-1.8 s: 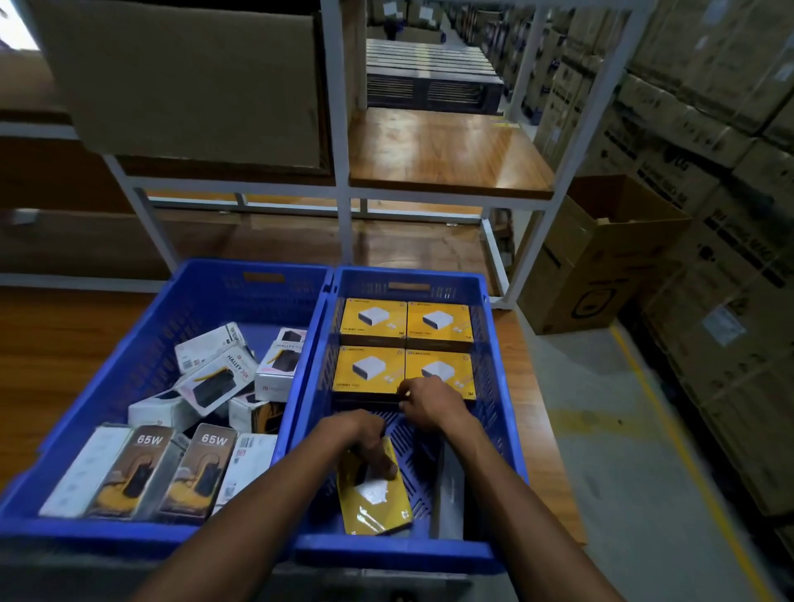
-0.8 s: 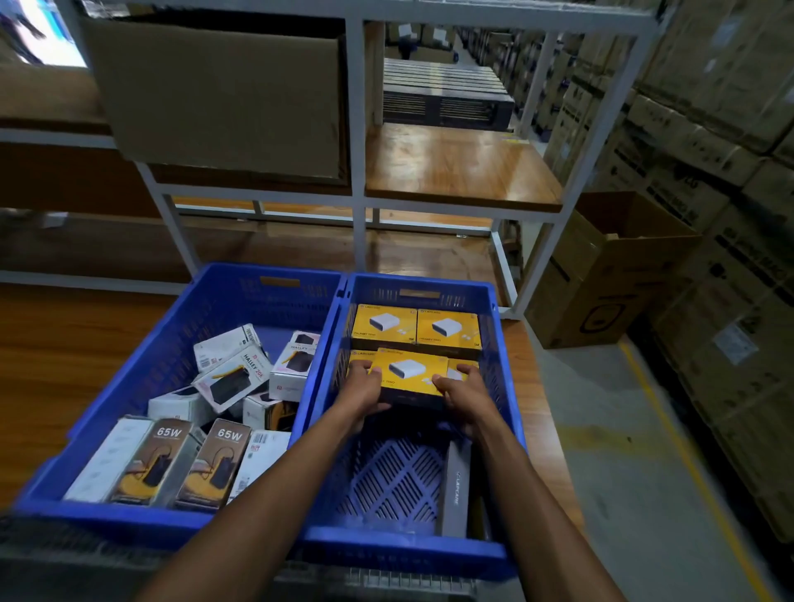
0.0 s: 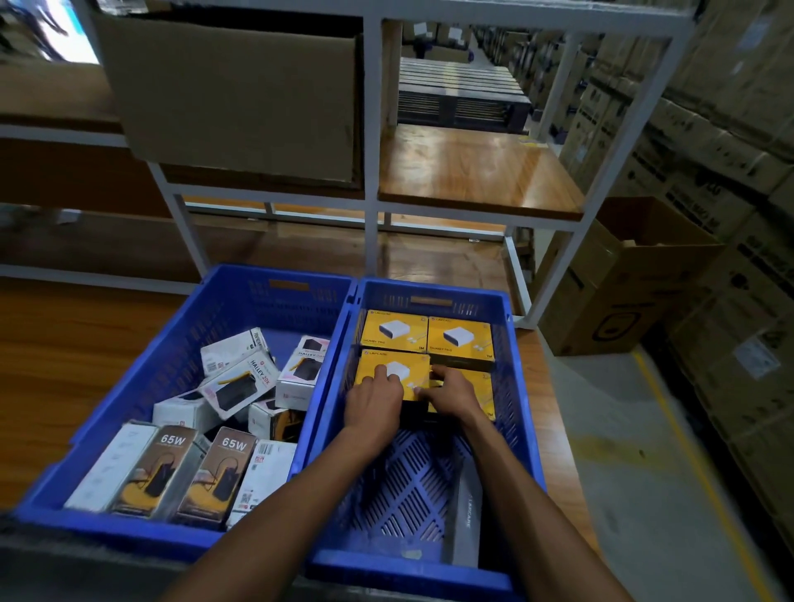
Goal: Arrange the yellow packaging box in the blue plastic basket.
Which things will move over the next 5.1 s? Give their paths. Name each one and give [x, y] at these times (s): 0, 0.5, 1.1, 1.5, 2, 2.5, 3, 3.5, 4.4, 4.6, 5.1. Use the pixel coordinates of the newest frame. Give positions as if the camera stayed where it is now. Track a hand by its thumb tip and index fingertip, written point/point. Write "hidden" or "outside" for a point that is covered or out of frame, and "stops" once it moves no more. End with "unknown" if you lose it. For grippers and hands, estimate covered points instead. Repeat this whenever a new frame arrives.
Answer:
yellow packaging box: [465, 515] [465, 515] [457, 499] [437, 398] [456, 375] [457, 373] [458, 379] [468, 381] stops
yellow packaging box: [498, 529] [498, 529] [498, 529] [498, 529] [498, 529] [498, 529] [498, 529] [498, 529] [506, 525] [488, 515] [450, 441]
left hand: [381, 404]/[387, 385] [443, 426]/[425, 412] [461, 449]/[450, 433] [396, 378]/[404, 365] [448, 405]/[418, 372] [448, 403]/[422, 395] [435, 406]/[428, 374] [430, 405]/[430, 372] [502, 499]/[501, 468] [493, 489]/[493, 473] [419, 406]/[429, 400]
right hand: [414, 391]/[433, 370] [440, 391]/[441, 374] [467, 401]/[467, 405] [449, 389]/[466, 377] [472, 389]/[497, 349] [489, 394]/[496, 358] [465, 400]/[481, 368] [472, 412]/[471, 368] [482, 395]/[481, 393] [481, 393]/[480, 394] [451, 402]/[468, 393]

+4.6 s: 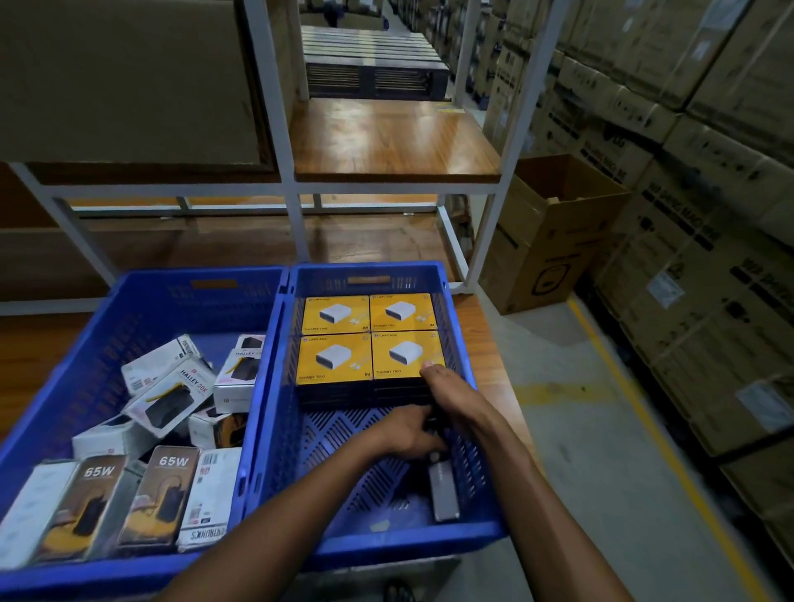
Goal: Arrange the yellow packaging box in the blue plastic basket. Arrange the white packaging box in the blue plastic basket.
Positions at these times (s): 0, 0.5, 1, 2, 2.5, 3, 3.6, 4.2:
yellow packaging box: [440, 474] [398, 412] [361, 350] [333, 312] [334, 305] stops
left hand: [446, 448]/[445, 434] [366, 385]/[375, 377] [346, 370]/[326, 342] [351, 361]/[342, 333] [344, 360]/[336, 327] [347, 363]/[335, 327] [345, 368]/[331, 339] [214, 356]/[224, 344]
right hand: [424, 361]/[425, 363] [397, 375]/[414, 364] [387, 366]/[404, 346] [363, 337]/[368, 314] [367, 331]/[374, 307] [366, 341]/[377, 307] [362, 336]/[372, 320] [244, 343]/[240, 331]

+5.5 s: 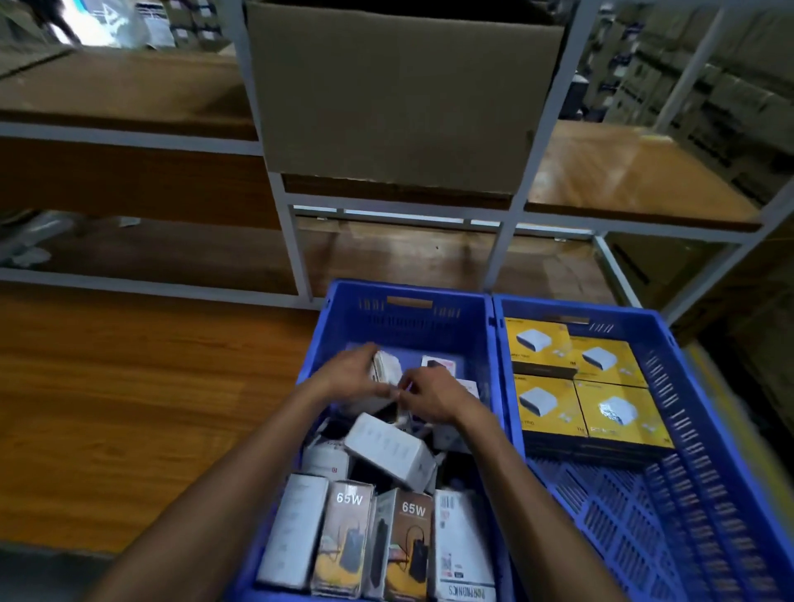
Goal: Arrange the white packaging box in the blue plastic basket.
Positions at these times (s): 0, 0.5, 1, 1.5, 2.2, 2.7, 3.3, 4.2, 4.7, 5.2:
white packaging box: [380, 375] [382, 346] [387, 335] [401, 336] [372, 334] [352, 322] stops
white packaging box: hidden [390, 402] [390, 402] [390, 402] [390, 402] [390, 402] [400, 406] [390, 424] [390, 355] [400, 362]
left hand: [398, 391]/[382, 356] [358, 313]/[366, 328] [363, 305]/[366, 320] [371, 310]/[378, 308] [362, 353]/[373, 318] [360, 360]/[363, 340] [406, 397]/[403, 371] [402, 430]/[396, 407] [367, 339]/[376, 342] [383, 371]/[377, 366]
right hand: [394, 389]/[402, 396] [396, 339]/[399, 340] [376, 349]/[402, 323] [440, 323]/[399, 339] [391, 346]/[374, 339] [376, 357]/[360, 336] [421, 368]/[412, 353] [424, 398]/[410, 378] [406, 369]/[422, 356] [412, 366]/[418, 338]

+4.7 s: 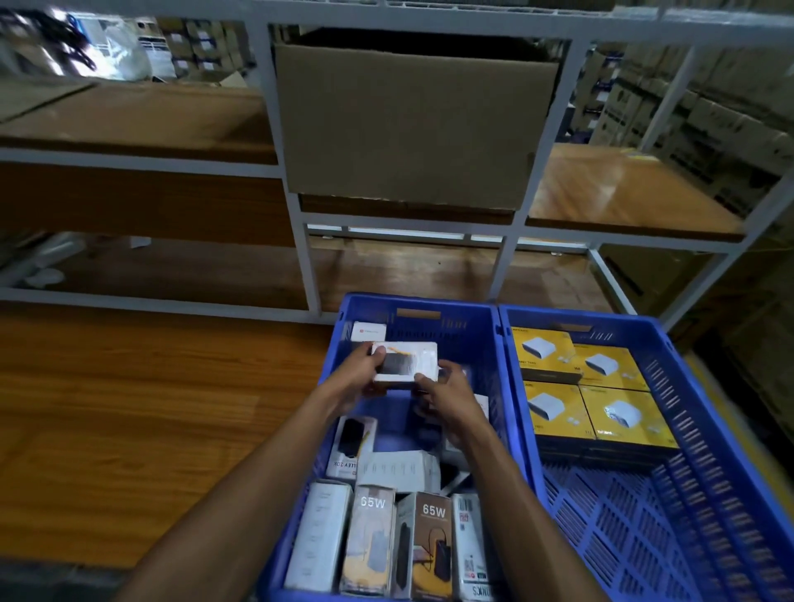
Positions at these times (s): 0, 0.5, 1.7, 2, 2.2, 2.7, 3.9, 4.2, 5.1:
white packaging box: [404, 364] [412, 371] [402, 343] [401, 341] [402, 341] [400, 334] stops
white packaging box: [444, 367] [444, 367] [444, 367] [444, 367] [444, 367] [440, 370] [432, 349] [448, 336] [446, 338]
left hand: [381, 349]/[389, 352] [396, 381]/[390, 376] [413, 393]/[416, 379] [422, 389]/[405, 368] [419, 392]/[405, 369] [439, 401]/[441, 396] [426, 361]/[419, 324] [440, 344]/[441, 311] [424, 365]/[437, 347]
right hand: [419, 378]/[433, 365] [424, 376]/[429, 348] [422, 367]/[419, 338] [423, 368]/[423, 340] [423, 370]/[413, 352] [449, 375]/[462, 365] [449, 372]/[452, 349] [450, 365]/[463, 345] unknown

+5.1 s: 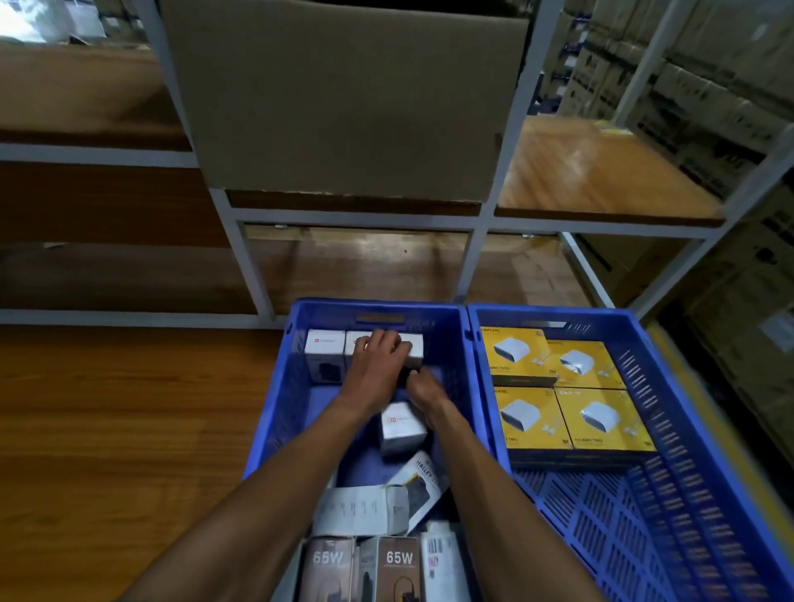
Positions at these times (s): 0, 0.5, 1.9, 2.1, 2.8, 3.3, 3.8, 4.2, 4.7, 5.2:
white packaging box: [402, 428] [402, 428] [348, 422] [354, 410] [334, 420] [312, 393] [299, 393] stops
white packaging box: [361, 510] [361, 510] [361, 510] [361, 510] [361, 510] [361, 510] [361, 510] [361, 510] [367, 512] [373, 432]
left hand: [387, 376]/[402, 355] [401, 372]/[391, 388] [347, 368]/[353, 367] [352, 391]/[354, 371] [347, 416]/[342, 355] [338, 435]/[331, 413] [340, 432]/[331, 404] [346, 437]/[348, 427] [371, 538]/[389, 482] [353, 403]/[365, 381]

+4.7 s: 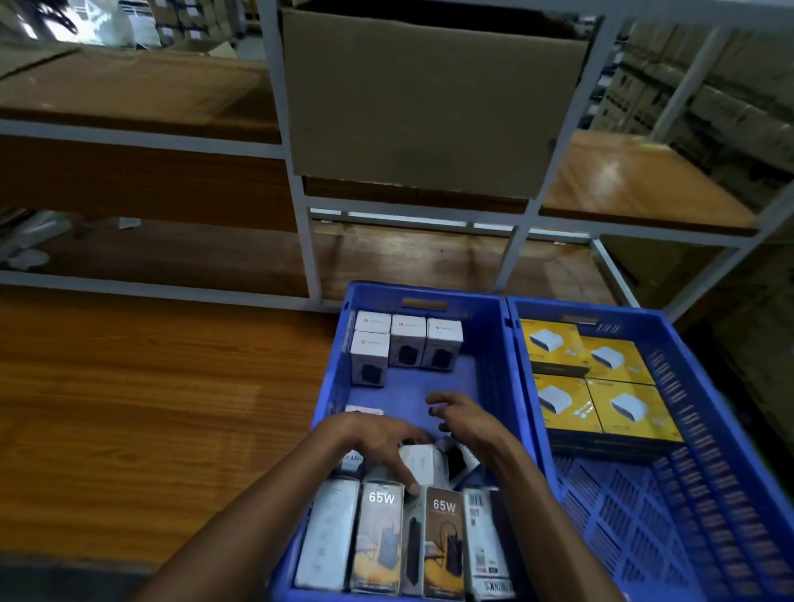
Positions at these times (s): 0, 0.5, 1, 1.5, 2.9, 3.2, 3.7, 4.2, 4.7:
white packaging box: [416, 465] [427, 393] [428, 389] [421, 351] [409, 357] stops
white packaging box: [355, 441] [355, 441] [355, 441] [355, 441] [364, 453] [380, 453] [413, 393] [453, 385] [460, 360]
left hand: [419, 487]/[433, 446] [406, 370]/[417, 352] [409, 379]/[413, 354] [404, 362]/[414, 335] [380, 439]/[374, 403] [402, 450]/[394, 400] [416, 375]/[389, 350] [422, 388]/[410, 382] [445, 377]/[447, 328]
right hand: [437, 409]/[427, 401] [452, 383]/[461, 375] [444, 398]/[457, 364] [426, 356]/[429, 346] [408, 431]/[405, 439] [420, 426]/[415, 417] [418, 397]/[449, 377] [457, 390]/[466, 353] [463, 380]/[459, 341]

